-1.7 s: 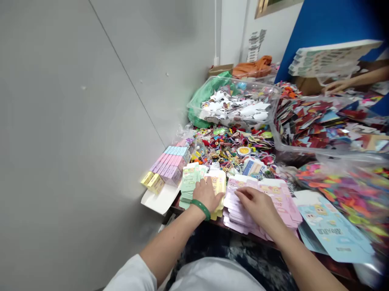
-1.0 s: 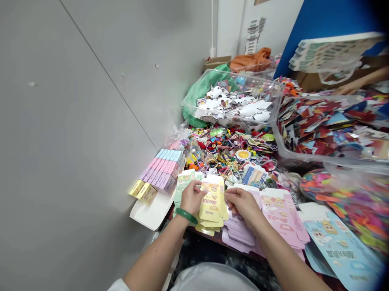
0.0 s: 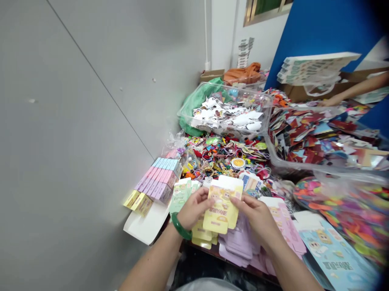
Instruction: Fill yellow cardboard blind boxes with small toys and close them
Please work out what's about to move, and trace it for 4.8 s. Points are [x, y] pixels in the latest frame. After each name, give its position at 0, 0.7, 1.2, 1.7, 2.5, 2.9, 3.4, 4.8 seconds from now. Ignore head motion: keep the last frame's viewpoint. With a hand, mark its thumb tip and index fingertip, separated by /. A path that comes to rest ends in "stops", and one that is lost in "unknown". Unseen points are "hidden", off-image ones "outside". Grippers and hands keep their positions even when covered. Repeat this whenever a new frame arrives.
yellow cardboard blind box: [222, 205] [255, 219] [295, 216] [284, 226] [224, 205] [230, 207] [234, 200] [237, 192]
left hand: [218, 201]/[216, 198] [274, 217]/[265, 205] [302, 197]/[279, 184] [292, 194]/[270, 181] [234, 212]/[236, 208] [244, 210]/[239, 207] [245, 207]/[246, 196] [235, 195]/[236, 188]
right hand: [228, 197]/[228, 206] [265, 202]/[255, 192] [309, 200]/[300, 187] [296, 202]/[293, 213] [234, 187]/[234, 187] [237, 194]/[230, 183] [246, 196]/[243, 180] [302, 146]/[296, 148]

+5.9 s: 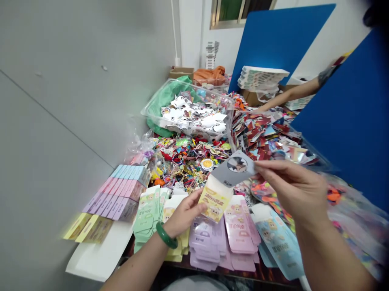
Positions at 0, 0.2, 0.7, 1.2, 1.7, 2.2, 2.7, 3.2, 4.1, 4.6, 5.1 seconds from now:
yellow cardboard blind box: [215, 201] [217, 209] [212, 206] [203, 199] [199, 198] [187, 194] [187, 194] [184, 192] [186, 193] stops
gray photo card: [234, 169] [230, 188] [220, 188] [203, 181] [199, 187] hidden hidden hidden hidden hidden hidden
light blue picture card: hidden hidden hidden hidden hidden hidden hidden [222, 171] [200, 185] stops
left hand: [210, 204]/[211, 188] [210, 210]/[212, 195] [204, 207]/[205, 192] [201, 207]/[201, 192] [197, 202]/[197, 194] [185, 198]/[185, 189] [185, 198]/[186, 188] [183, 196]/[183, 187] [185, 197]/[186, 188] stops
right hand: [261, 169]/[258, 163] [248, 181]/[242, 178] [235, 187]/[232, 189] [319, 187]/[317, 187] [232, 179]/[230, 182] [223, 182]/[229, 183] [221, 172]/[227, 176] [234, 163]/[231, 163] [224, 178]/[228, 184] [223, 176]/[224, 178] [230, 164]/[229, 167]

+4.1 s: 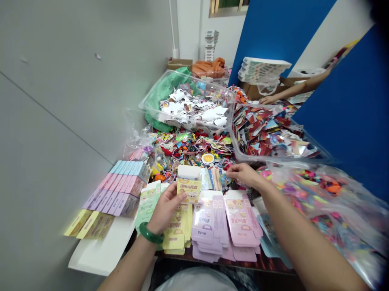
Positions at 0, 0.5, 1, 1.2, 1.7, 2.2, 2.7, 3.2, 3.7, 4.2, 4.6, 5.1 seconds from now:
yellow cardboard blind box: [188, 188] [190, 189] [191, 189] [191, 189] [192, 191] [194, 195] [203, 202] [203, 206] [203, 203] [200, 203] [192, 193] [198, 198]
plain white card: hidden hidden [221, 168] [222, 169] [218, 173] [227, 163] [217, 181] [219, 187] [218, 186] [218, 181] [228, 167] [228, 166]
left hand: [187, 192]/[188, 183] [189, 193]/[189, 184] [189, 194]/[189, 184] [190, 194]/[190, 184] [190, 195]/[190, 186] [192, 197]/[191, 187] [200, 204]/[202, 192] [198, 205]/[201, 191] [199, 204]/[199, 190] [197, 202]/[198, 189] [188, 194]/[189, 183] [193, 198]/[194, 186]
right hand: [225, 173]/[229, 178] [224, 171]/[225, 173] [232, 159]/[230, 162] [229, 162]/[227, 160] [225, 168]/[225, 169] [240, 159]/[241, 157] [233, 178]/[229, 172] [234, 183]/[235, 184] [227, 180]/[231, 183] [228, 176]/[235, 183] [234, 161]/[240, 168] [237, 166]/[240, 167]

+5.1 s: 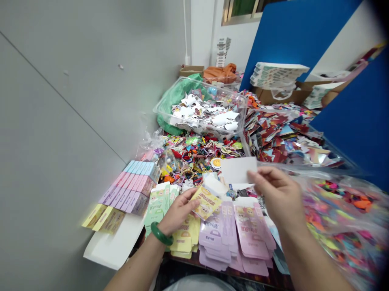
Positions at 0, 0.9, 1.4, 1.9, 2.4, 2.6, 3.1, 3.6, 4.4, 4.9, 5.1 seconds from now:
yellow cardboard blind box: [207, 201] [210, 209] [213, 206] [216, 209] [211, 208] [216, 208] [216, 209] [214, 209] [226, 215] [215, 217] [214, 223]
plain white card: [239, 171] [228, 199] [222, 192] hidden hidden hidden hidden hidden hidden hidden hidden
left hand: [202, 200]/[203, 189] [205, 207]/[208, 195] [209, 205]/[210, 193] [213, 207]/[212, 195] [208, 204]/[205, 194] [213, 204]/[209, 194] [209, 205]/[206, 195] [209, 207]/[206, 195] [221, 213]/[222, 201] [211, 216]/[211, 203] [209, 224]/[209, 214]
right hand: [249, 171]/[252, 173] [234, 193]/[232, 198] [223, 194]/[221, 198] [223, 197]/[223, 184] [323, 180]/[320, 187] [352, 199]/[361, 201] [353, 191]/[356, 194] [355, 188]/[358, 192] [255, 189]/[252, 191] [227, 207]/[218, 211] [219, 176]/[219, 180]

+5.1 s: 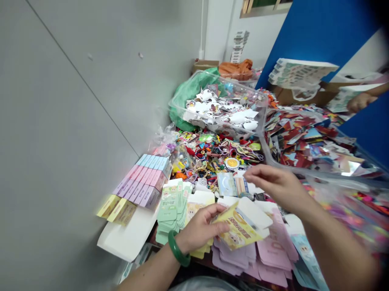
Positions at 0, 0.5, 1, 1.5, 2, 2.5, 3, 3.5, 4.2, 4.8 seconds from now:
yellow cardboard blind box: [238, 227] [196, 216] [182, 206] [197, 200] [210, 206] [206, 207] [203, 197] [238, 218] [249, 223] [251, 227]
small pinkish trinket: hidden hidden [219, 143] [209, 179] hidden hidden hidden hidden hidden hidden
left hand: [234, 229]/[231, 217] [196, 221]/[198, 213] [185, 209]/[188, 203] [198, 201]/[198, 194] [212, 210]/[212, 199] [210, 212]/[211, 205] [208, 204]/[209, 196] [237, 224]/[233, 211] [235, 213]/[245, 206] [248, 236]/[245, 224]
right hand: [243, 177]/[242, 182] [224, 158]/[223, 157] [215, 145]/[222, 149] [208, 176]/[211, 173] [221, 196]/[215, 201] [222, 164]/[219, 166] [220, 191]/[216, 189] [252, 214]/[246, 212] [252, 214]/[251, 215] [257, 233]/[252, 225]

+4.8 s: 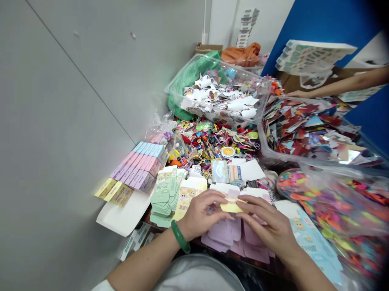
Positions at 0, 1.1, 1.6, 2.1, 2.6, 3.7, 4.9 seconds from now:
yellow cardboard blind box: [232, 205] [231, 209] [115, 202] [111, 193] stops
yellow cardboard blind box: [189, 200] [189, 200] [189, 200] [189, 200] [189, 200] [198, 204] [230, 216]
left hand: [231, 214]/[230, 204] [225, 214]/[230, 207] [113, 207]/[112, 201] [122, 200]/[116, 194] [189, 204]/[184, 188] [200, 209]/[206, 196] [234, 205]/[223, 182]
right hand: [241, 213]/[236, 205] [253, 221]/[244, 210] unknown

